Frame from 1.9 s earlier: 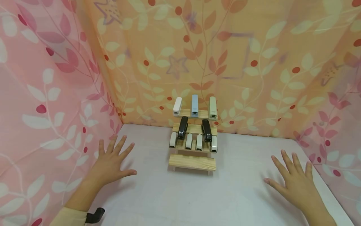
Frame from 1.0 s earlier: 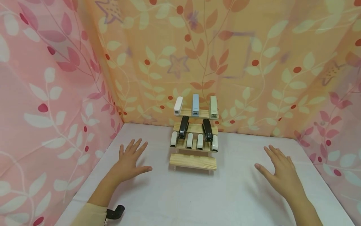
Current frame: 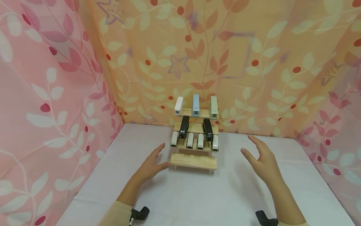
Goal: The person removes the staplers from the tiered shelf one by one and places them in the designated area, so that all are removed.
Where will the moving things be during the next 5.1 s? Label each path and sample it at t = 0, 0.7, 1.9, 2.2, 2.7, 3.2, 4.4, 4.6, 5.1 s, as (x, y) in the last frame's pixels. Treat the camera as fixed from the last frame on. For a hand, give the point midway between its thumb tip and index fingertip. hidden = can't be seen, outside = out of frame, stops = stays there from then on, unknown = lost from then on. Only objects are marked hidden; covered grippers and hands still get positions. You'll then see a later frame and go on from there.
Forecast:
pale green stapler: (214, 107) (214, 107) (214, 107) (214, 107) (214, 106) (215, 108) (230, 116) (234, 121) (242, 132)
left hand: (167, 154) (173, 156) stops
right hand: (245, 144) (233, 127) (215, 111) (213, 111) (212, 110) (215, 114) (235, 123) (241, 128) (248, 141)

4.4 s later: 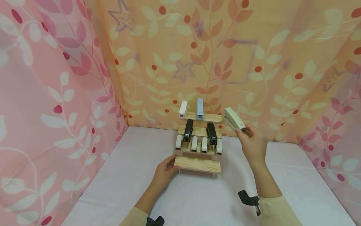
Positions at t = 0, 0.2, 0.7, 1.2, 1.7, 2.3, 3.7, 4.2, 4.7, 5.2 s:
pale green stapler: (234, 120) (238, 125) (246, 136) (249, 139) (248, 144) (246, 149) (241, 153) stops
right hand: (239, 126) (245, 132) (252, 145) (254, 148) (252, 152) (249, 156) (241, 163) (239, 165) (240, 164) (243, 156)

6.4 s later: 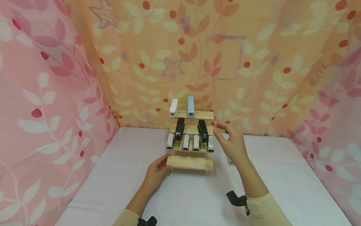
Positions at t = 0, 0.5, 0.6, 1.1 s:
right hand: (215, 128) (196, 108) (195, 106) (190, 108)

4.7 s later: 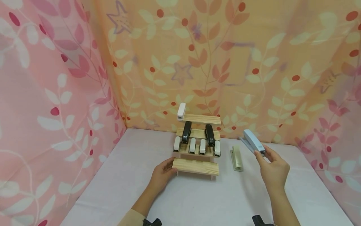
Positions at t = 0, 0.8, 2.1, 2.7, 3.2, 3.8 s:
light blue stapler: (253, 143) (254, 153) (248, 158) stops
right hand: (260, 149) (260, 157) (251, 170) (251, 170) (255, 160) (239, 151)

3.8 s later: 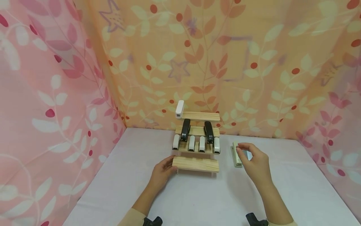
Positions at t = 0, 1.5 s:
right hand: (238, 147) (180, 109)

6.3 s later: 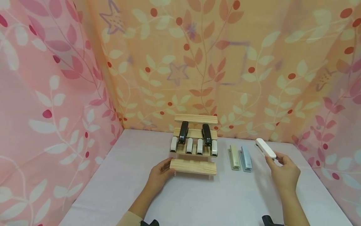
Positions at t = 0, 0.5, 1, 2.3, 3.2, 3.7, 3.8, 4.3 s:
white stapler: (266, 149) (265, 155) (260, 159) stops
right hand: (271, 155) (271, 161) (265, 165) (262, 170) (263, 157) (244, 150) (240, 148) (222, 143)

